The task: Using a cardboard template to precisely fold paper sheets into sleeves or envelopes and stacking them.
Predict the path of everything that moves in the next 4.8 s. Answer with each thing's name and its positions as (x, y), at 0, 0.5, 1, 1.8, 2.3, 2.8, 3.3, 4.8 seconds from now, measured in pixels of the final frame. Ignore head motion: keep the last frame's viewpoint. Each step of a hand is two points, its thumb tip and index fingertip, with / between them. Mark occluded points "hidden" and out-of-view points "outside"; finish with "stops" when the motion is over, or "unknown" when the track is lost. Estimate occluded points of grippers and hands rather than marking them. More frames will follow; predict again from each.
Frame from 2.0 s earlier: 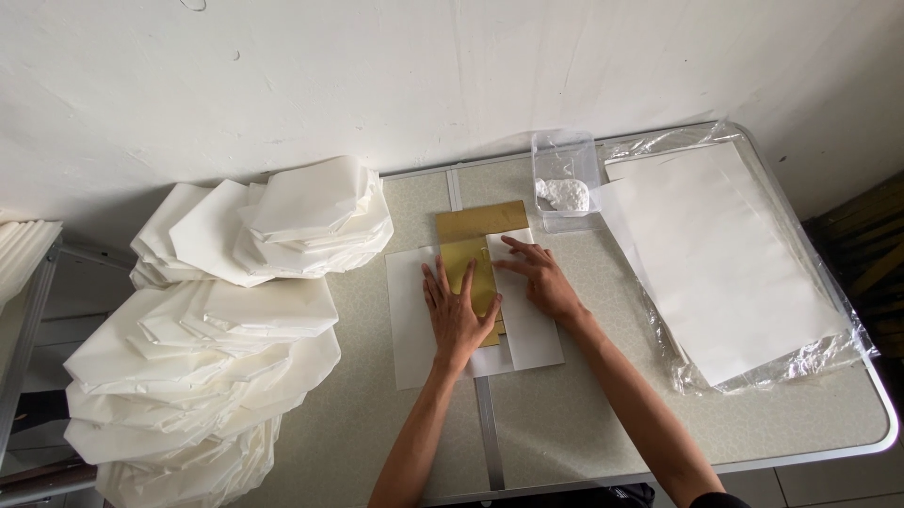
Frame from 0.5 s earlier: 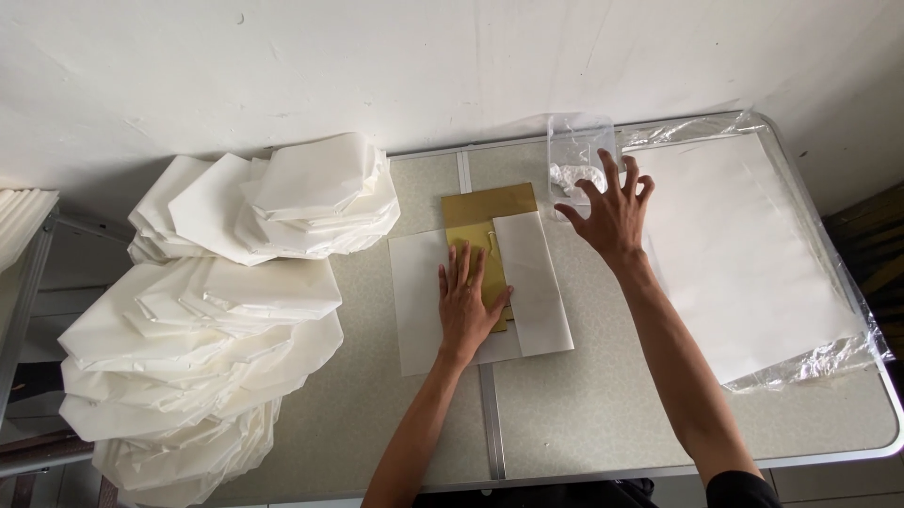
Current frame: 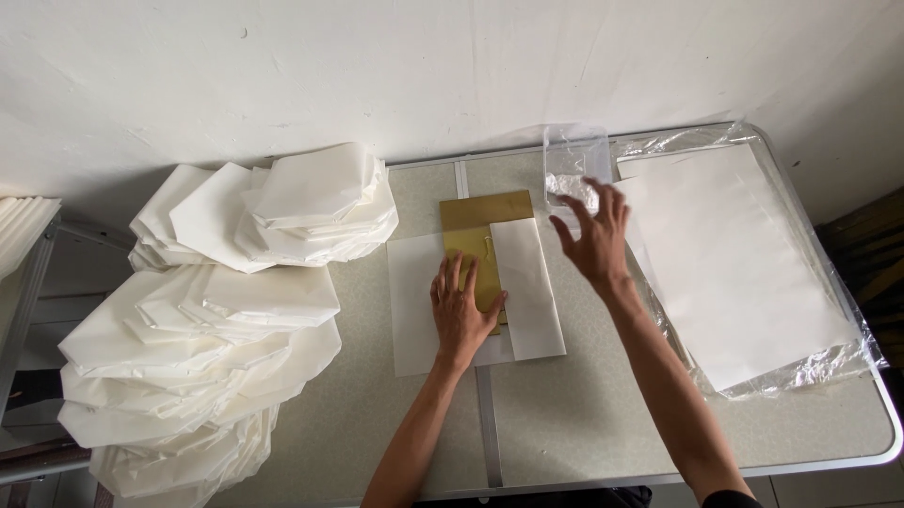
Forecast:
left hand: (506, 294)/(477, 262) (510, 307)/(477, 259) (513, 308)/(477, 261) (512, 351)/(484, 270) (511, 336)/(483, 271) (513, 334)/(483, 271) stops
right hand: (555, 216)/(560, 198) (518, 273)/(502, 265) (526, 272)/(500, 274) (528, 274)/(502, 279) (529, 273)/(505, 288) (533, 274)/(497, 277) (534, 273)/(504, 277) (530, 277)/(512, 300)

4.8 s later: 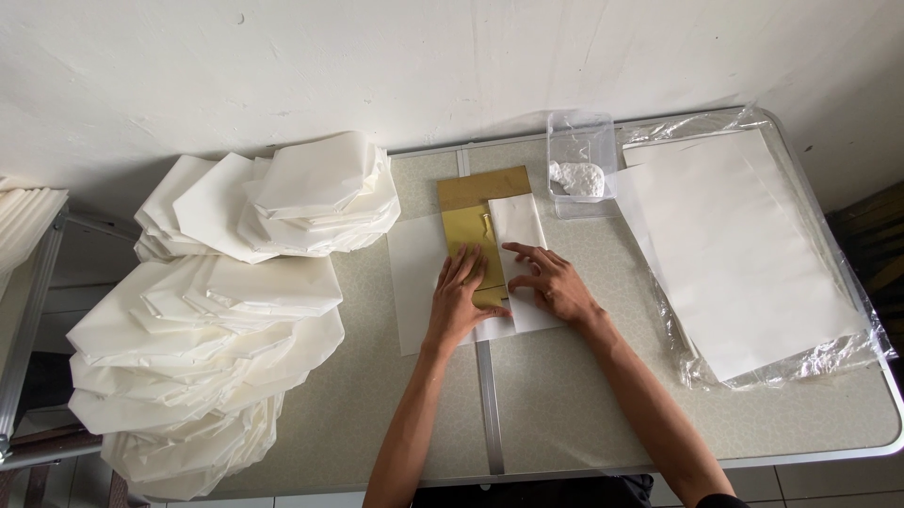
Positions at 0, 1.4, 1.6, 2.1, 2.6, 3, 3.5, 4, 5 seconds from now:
left hand: (515, 318)/(487, 260) (509, 306)/(490, 259) (508, 304)/(489, 258) (509, 302)/(489, 258) (510, 303)/(490, 258) (508, 302)/(490, 258) (507, 304)/(490, 258) (506, 305)/(490, 259) (506, 297)/(488, 260)
right hand: (532, 266)/(514, 289) (551, 237)/(527, 229) (558, 210)/(569, 183) (564, 212)/(590, 185) (565, 215)/(584, 180) (572, 218)/(576, 190) (525, 292)/(516, 281) (526, 301)/(514, 297) (542, 298)/(517, 321)

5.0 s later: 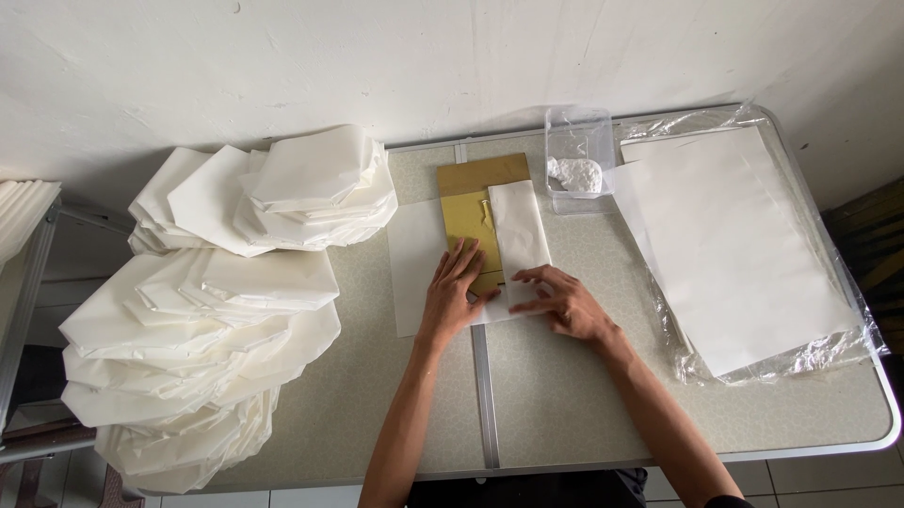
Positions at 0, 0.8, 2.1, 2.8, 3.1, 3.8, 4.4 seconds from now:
white paper sheet: (473, 258) (474, 259) (489, 270) (505, 269) stops
left hand: (503, 292)/(485, 254) (504, 292)/(486, 254) (424, 270)/(402, 224) (511, 257)/(495, 226) (514, 268)/(495, 230) (498, 250)/(494, 220) (490, 217)/(484, 193)
right hand: (539, 293)/(513, 315) (531, 301)/(516, 327) (528, 293)/(524, 244) stops

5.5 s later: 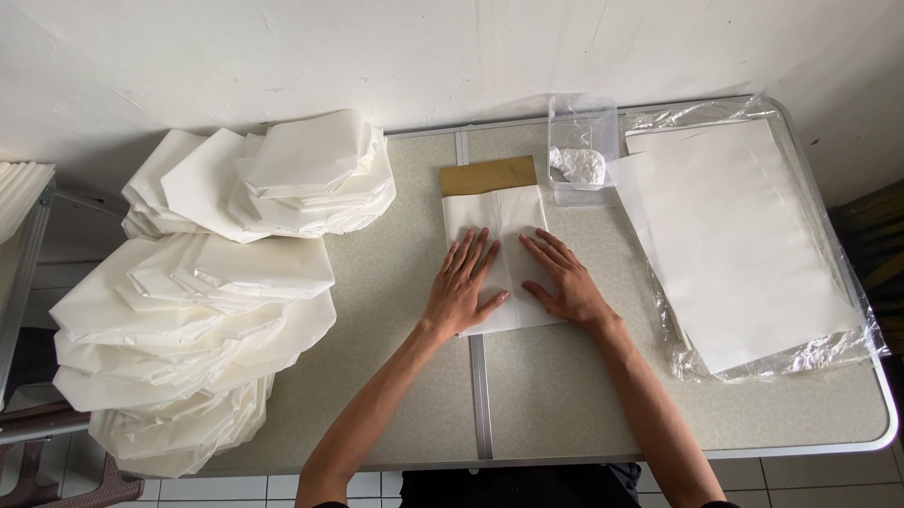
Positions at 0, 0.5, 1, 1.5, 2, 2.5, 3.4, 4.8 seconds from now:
left hand: (508, 295)/(497, 244) (507, 297)/(497, 245) (509, 297)/(496, 244) (514, 323)/(494, 243) (492, 215)/(487, 192) (473, 188)/(472, 189) (485, 199)/(480, 197) (480, 200)/(477, 199)
right hand: (524, 284)/(521, 237) (524, 285)/(522, 237) (517, 295)/(520, 237) (513, 309)/(516, 241) (513, 302)/(515, 238) (517, 293)/(519, 236) (512, 308)/(513, 245) (512, 311)/(513, 245)

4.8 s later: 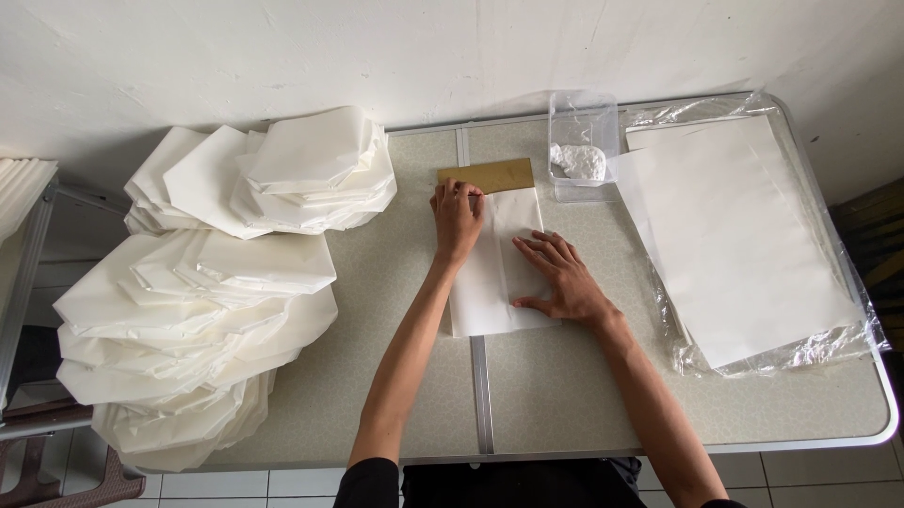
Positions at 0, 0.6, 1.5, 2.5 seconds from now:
left hand: (481, 197)/(478, 196) (509, 303)/(492, 241) (507, 302)/(488, 236) (481, 203)/(468, 200)

